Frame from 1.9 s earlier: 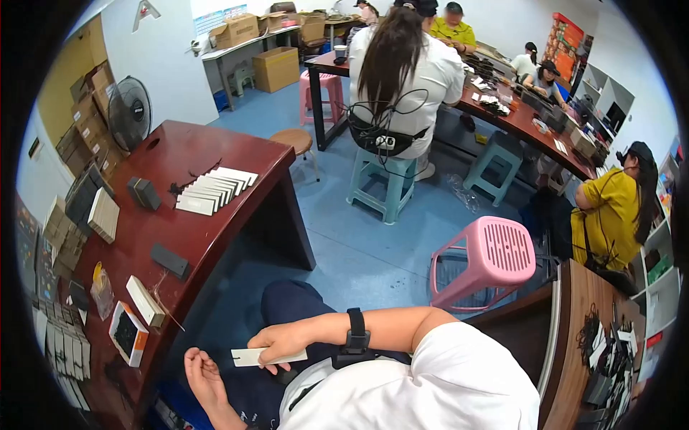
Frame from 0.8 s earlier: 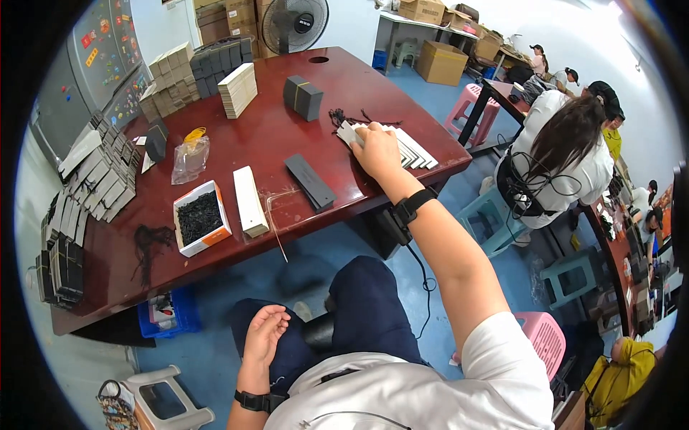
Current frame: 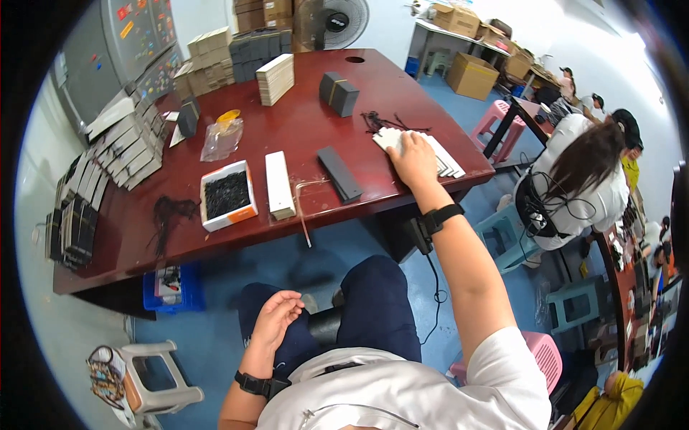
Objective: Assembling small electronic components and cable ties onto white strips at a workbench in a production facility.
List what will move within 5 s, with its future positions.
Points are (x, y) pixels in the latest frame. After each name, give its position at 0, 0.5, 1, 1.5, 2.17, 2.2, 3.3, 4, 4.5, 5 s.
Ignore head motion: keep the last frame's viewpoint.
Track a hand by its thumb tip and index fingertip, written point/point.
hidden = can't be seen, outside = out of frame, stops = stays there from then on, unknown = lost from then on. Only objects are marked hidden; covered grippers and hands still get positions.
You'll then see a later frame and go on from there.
white hang tag with black cord: (391, 145) (395, 145) (395, 159) stops
black paper tag: (339, 173) (339, 173) (339, 173) (338, 169) (313, 267) (314, 263) (306, 230) hidden hidden hidden
white paper tag: (279, 182) (279, 182) (279, 182) (279, 177) (243, 254) (247, 262) (321, 256) (307, 234) stops
thin black cord: hidden hidden hidden hidden hidden hidden hidden hidden (168, 201) (113, 140)
left hand: (293, 300)/(298, 296) (276, 295)/(281, 291) (274, 227)/(272, 212) (284, 211)/(289, 194) (209, 242)/(211, 234) (215, 251)/(218, 243) (313, 248)/(312, 238) (292, 234)/(296, 225) (168, 191)/(160, 199) (109, 123)/(111, 122)
right hand: (389, 149)/(407, 132) (396, 148)/(411, 133) (347, 186)/(367, 176) (353, 172)/(368, 167) (322, 254)/(325, 252) (321, 247)/(323, 246) (334, 263)/(336, 264) (338, 287)/(340, 289) (335, 296)/(336, 296) (337, 297)/(338, 296)

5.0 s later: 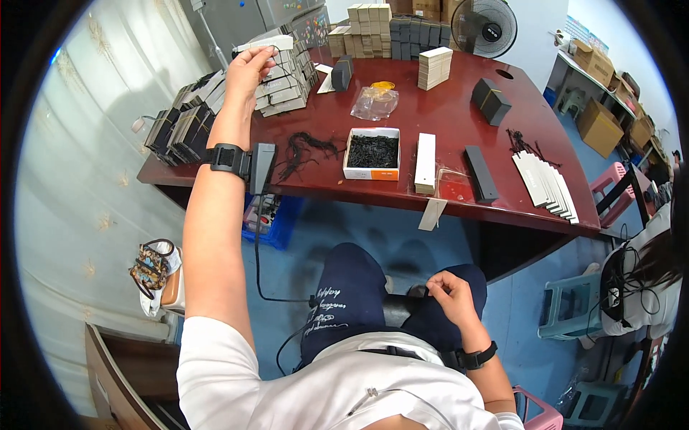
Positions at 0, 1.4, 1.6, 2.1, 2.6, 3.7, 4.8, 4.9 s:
thin black cord: (269, 64) (415, 273) (414, 273) (418, 275) (419, 277) (410, 272) (429, 291) (429, 290)
left hand: (269, 48)/(271, 49) (411, 268)/(420, 273) (404, 261)/(414, 261) (404, 262)/(415, 262) (414, 274)/(424, 272) (398, 254)/(404, 253) (383, 157)/(385, 148) (384, 160)/(387, 151)
right hand: (429, 285)/(430, 285) (414, 291)/(407, 303) (421, 283)/(413, 288) (427, 282)/(422, 281) (427, 280)/(420, 285) (426, 290)/(423, 294) (434, 290)/(432, 291) (435, 291)/(432, 293)

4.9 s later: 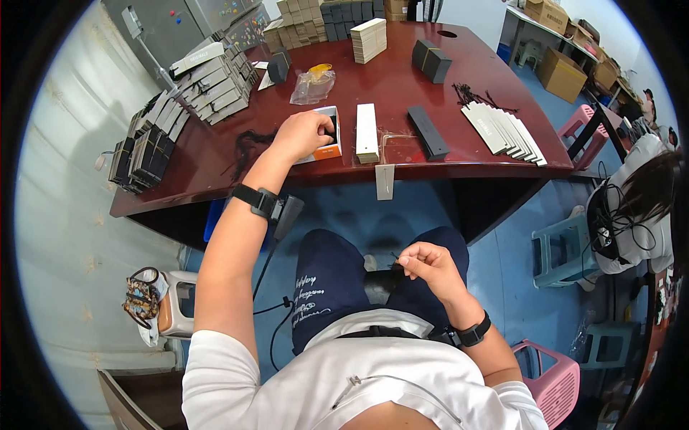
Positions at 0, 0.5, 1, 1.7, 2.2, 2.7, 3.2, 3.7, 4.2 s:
thin black cord: (396, 259) (395, 262) (397, 260) (402, 241) stops
small black plastic cord fastener: hidden (313, 120) (311, 115) (400, 247) stops
left hand: (328, 139)/(330, 130) (311, 119)/(310, 117) (304, 123)/(306, 115) (400, 251)/(386, 197) (403, 247)/(404, 242) (397, 243)/(396, 242) (398, 242)/(395, 241) (399, 248)/(394, 246) (398, 246)/(399, 243)
right hand: (402, 259)/(401, 262) (401, 258)/(399, 261) (403, 257)/(401, 258) (408, 241)/(405, 241) (414, 237)/(411, 235) (414, 237)/(413, 237) (409, 240)/(412, 244) stops

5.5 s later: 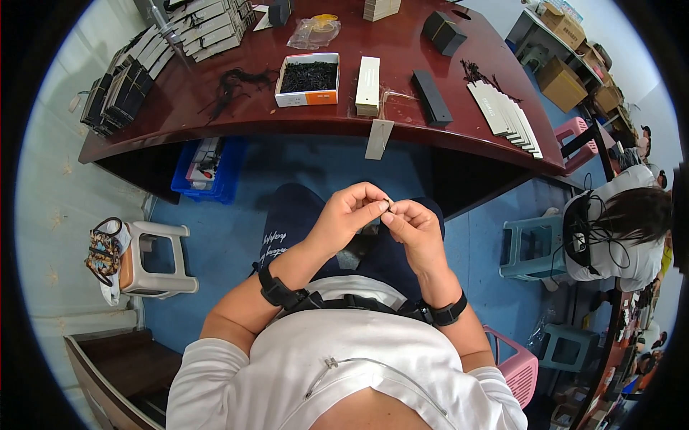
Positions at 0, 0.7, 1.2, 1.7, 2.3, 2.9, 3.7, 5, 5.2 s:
thin black cord: (389, 206) (385, 214) (386, 207) (383, 207) (375, 204) (373, 198) (367, 201) (389, 193) (393, 177)
left hand: (383, 205)/(387, 204) (376, 206)/(379, 204) (386, 217)/(389, 217) (385, 218)/(382, 216) (381, 214)/(367, 209) (376, 216)/(370, 213) (373, 209)/(357, 204) (360, 154)/(362, 167) (372, 134)/(373, 145)
right hand: (386, 216)/(386, 213) (397, 215)/(403, 214) (400, 209)/(400, 205) (398, 223)/(400, 219) (388, 220)/(394, 211) (387, 217)/(386, 216) (388, 216)/(389, 217) (417, 231)/(418, 232) (413, 218)/(415, 222)

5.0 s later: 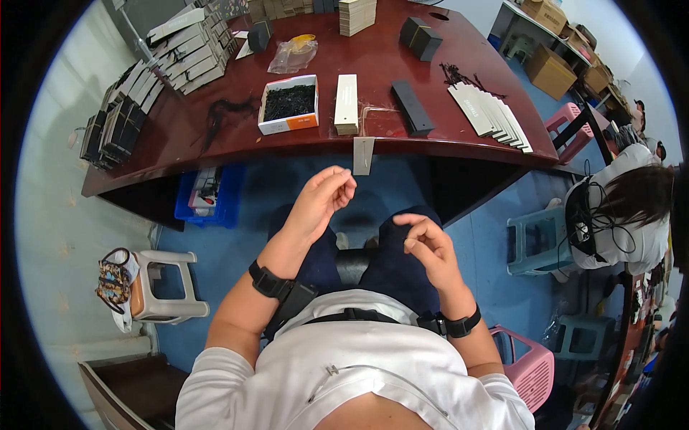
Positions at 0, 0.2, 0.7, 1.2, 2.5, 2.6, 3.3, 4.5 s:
white paper tag: (363, 156) (363, 156) (363, 156) (367, 186) (379, 264) (384, 269) (381, 253) (463, 85)
thin black cord: (377, 209) (379, 192) (369, 208) (373, 211) (381, 224) (380, 224) (361, 224) (445, 65)
left hand: (344, 173)/(348, 186) (355, 151)/(357, 163) (351, 156)/(353, 141) (360, 179)/(358, 175) (366, 218)/(383, 210) (370, 224)/(388, 215) (345, 192)/(355, 189) (335, 217)/(343, 214)
right hand: (408, 243)/(410, 244) (402, 231)/(404, 234) (386, 246)/(388, 247) (386, 248)/(387, 251) (394, 230)/(397, 228) (392, 229)/(395, 226) (376, 252)/(372, 257) (468, 88)/(470, 86)

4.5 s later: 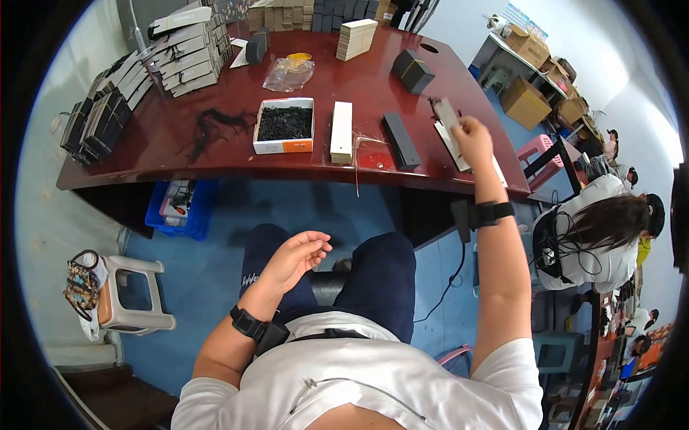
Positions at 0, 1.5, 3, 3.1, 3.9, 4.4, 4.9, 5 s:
white paper tag: (449, 121) (449, 142) stops
black paper tag: (402, 140) (432, 145) (358, 181) (359, 182) hidden hidden hidden hidden
white paper tag: (341, 128) (343, 127) (354, 205) (354, 207) (354, 186) stops
thin black cord: hidden hidden hidden hidden hidden (217, 119) (175, 43) (181, 42)
left hand: (319, 242)/(327, 239) (349, 162)/(355, 139) (359, 203)/(362, 194) (359, 204)/(361, 195) (282, 146)/(285, 141) (212, 113)/(208, 114) (170, 27)/(174, 29) (178, 27)/(182, 29)
right hand: (454, 125)/(456, 123) (451, 176)/(449, 173) (369, 192)/(369, 191) (370, 194)/(370, 193) (370, 239)/(370, 239) (368, 246)/(368, 246) stops

